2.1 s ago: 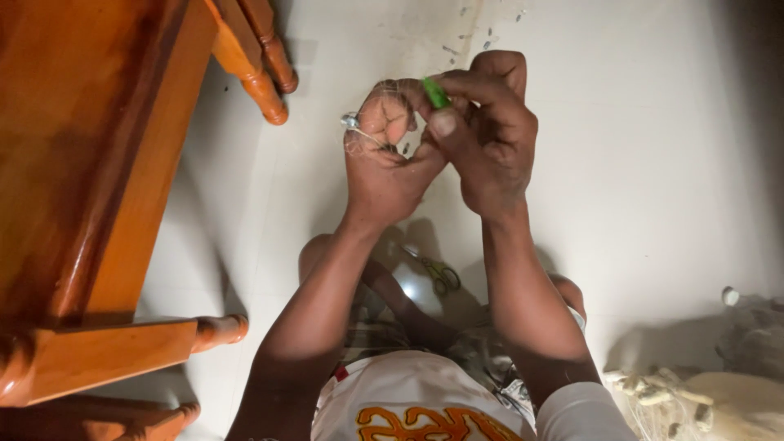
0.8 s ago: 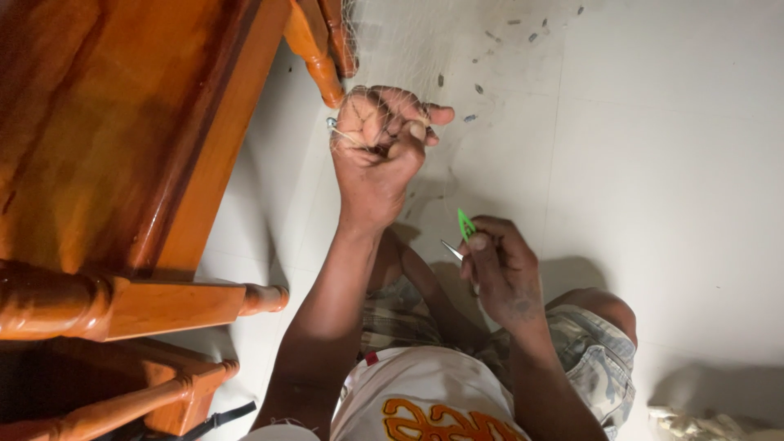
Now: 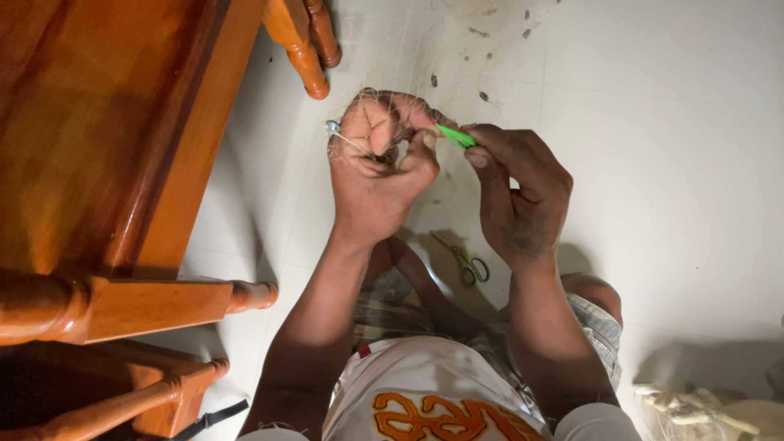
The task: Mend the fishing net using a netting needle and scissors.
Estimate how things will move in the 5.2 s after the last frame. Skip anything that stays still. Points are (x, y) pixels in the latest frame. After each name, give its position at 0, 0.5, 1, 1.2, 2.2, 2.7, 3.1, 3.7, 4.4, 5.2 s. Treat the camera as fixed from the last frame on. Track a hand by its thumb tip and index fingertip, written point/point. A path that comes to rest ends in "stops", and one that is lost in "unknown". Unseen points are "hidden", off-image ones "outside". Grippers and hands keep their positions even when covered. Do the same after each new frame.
green netting needle: (466, 141) (604, 189) (506, 224) (474, 225) (469, 316) (473, 93) (432, 102) (642, 96) (484, 230) (472, 86)
fine fishing net with sinkers: (377, 108) (391, 106) (390, 106) (391, 109) (345, 101) (348, 98) (370, 96) (361, 82) (348, 98) (359, 103)
left hand: (431, 133)/(407, 150) (423, 141)/(390, 142) (423, 132)/(386, 138) (426, 139)/(388, 144) (393, 139)/(352, 134) (347, 96)/(343, 116) (374, 105)/(364, 119) (373, 85)/(370, 104) (395, 104)/(348, 124) (380, 120)/(374, 126)
right hand: (477, 145)/(468, 131) (579, 176)/(566, 161) (487, 227)/(470, 229) (456, 222)/(449, 247) (472, 336)/(440, 273) (432, 92)/(437, 72) (422, 111)/(431, 78) (728, 95)/(678, 68) (463, 236)/(453, 226) (485, 69)/(500, 52)

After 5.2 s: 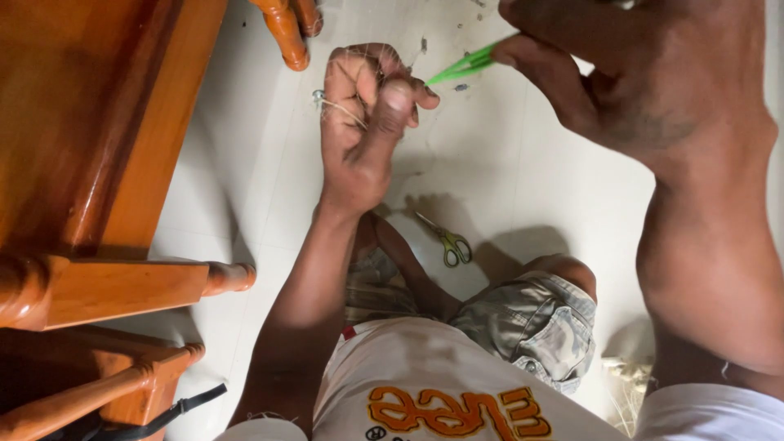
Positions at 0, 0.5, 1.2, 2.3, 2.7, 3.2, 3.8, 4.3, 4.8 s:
green netting needle: (490, 56) (485, 69) (445, 204) (596, 347) (505, 152) (447, 66) (514, 42) (629, 144) (595, 65)
fine fishing net with sinkers: (370, 67) (366, 72) (402, 40) (284, 20) (326, 48) (339, 56) (375, 56) (353, 60) (350, 65)
left hand: (394, 88)/(384, 95) (403, 99)/(379, 113) (435, 67)/(404, 78) (358, 44)/(306, 44) (355, 37)/(351, 72) (367, 52)/(360, 92) (412, 88)/(376, 95) (393, 103)/(358, 99) (404, 97)/(358, 102)
right hand: (507, 37)/(522, 20) (481, 46)/(511, 69) (434, 215)/(448, 223) (561, 354)/(536, 338) (529, 153)/(500, 117) (446, 53)/(448, 39) (491, 64)/(466, 13) (752, 108)/(704, 89) (516, 101)/(500, 114)

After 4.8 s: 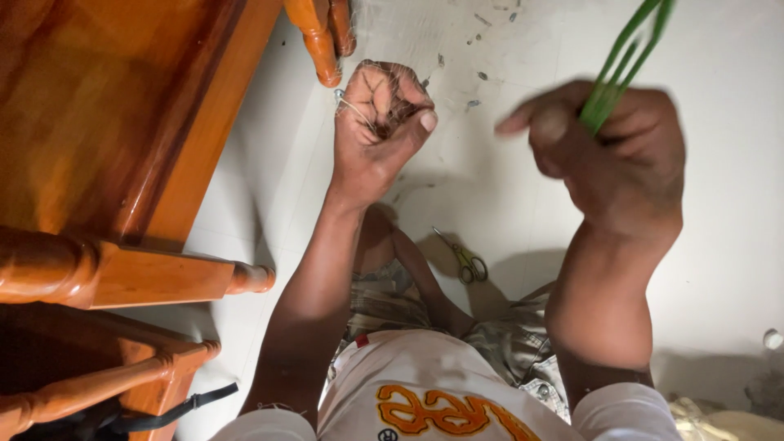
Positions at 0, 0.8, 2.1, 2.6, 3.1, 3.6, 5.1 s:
green netting needle: (609, 92) (521, 90) (475, 108) (450, 156) (481, 145) (580, 173) (417, 165)
fine fishing net with sinkers: (382, 83) (398, 96) (410, 83) (443, 75) (399, 78) (389, 81) outside
left hand: (429, 114)/(387, 117) (441, 126)/(392, 128) (403, 101)/(402, 104) (422, 101)/(435, 106) (435, 108)/(404, 112) (440, 104)/(402, 114) (275, 19)/(281, 23)
right hand: (534, 122)/(518, 133) (539, 5)/(585, 36) (475, 110)/(487, 79) (451, 143)/(461, 130) (470, 168)/(461, 150) (527, 188)/(509, 175) (435, 179)/(413, 180)

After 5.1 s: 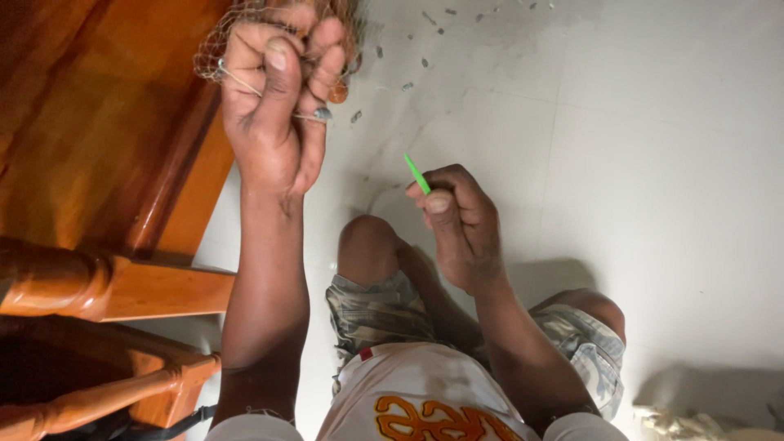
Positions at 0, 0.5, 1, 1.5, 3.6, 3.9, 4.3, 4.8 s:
green netting needle: (421, 181) (730, 248) (769, 311) (634, 201) (681, 308) (500, 297) (455, 146) (534, 112)
fine fishing net with sinkers: (282, 31) (328, 60) (393, 80) (410, 83) (388, 82) (372, 82) (389, 101) (417, 106)
left hand: (285, 49)/(291, 51) (308, 80)/(314, 78) (438, 104)/(408, 110) (446, 112)/(422, 109) (403, 116)/(396, 115) (432, 126)/(385, 114) (386, 126)/(397, 129) (427, 121)/(425, 133)
right hand: (438, 195)/(418, 195) outside outside (633, 218)/(629, 208) (752, 374)/(783, 396) (495, 289)/(489, 331) (471, 155)/(457, 145) (520, 142)/(534, 108)

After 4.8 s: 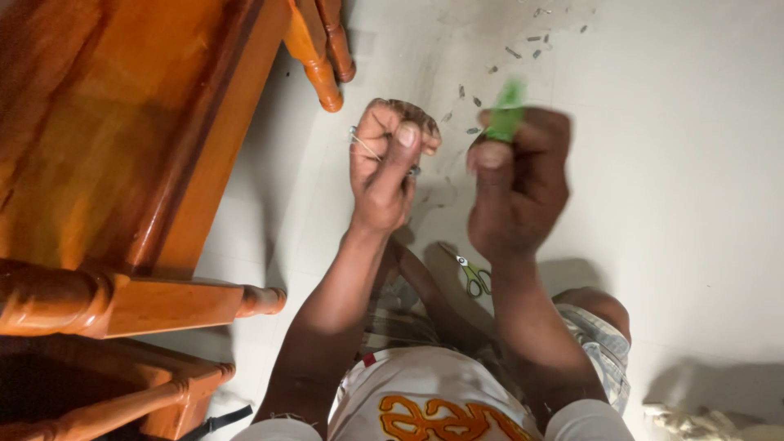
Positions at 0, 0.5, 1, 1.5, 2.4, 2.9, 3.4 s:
green netting needle: (505, 116) (503, 220) (406, 275) (464, 301) (455, 121) (438, 117) (770, 160)
fine fishing net with sinkers: (394, 115) (356, 112) (380, 129) (371, 123) (372, 113) (417, 98) (413, 106)
left hand: (405, 130)/(406, 141) (361, 132)/(368, 133) (380, 155)/(389, 157) (411, 142)/(385, 156) (375, 108)/(373, 121) (416, 103)/(416, 111) (411, 101)/(419, 118)
right hand: (492, 146)/(505, 113) (480, 227)/(481, 203) (397, 266)/(385, 256) (437, 280)/(424, 278) (463, 111)/(469, 110) (448, 139)/(458, 90) outside

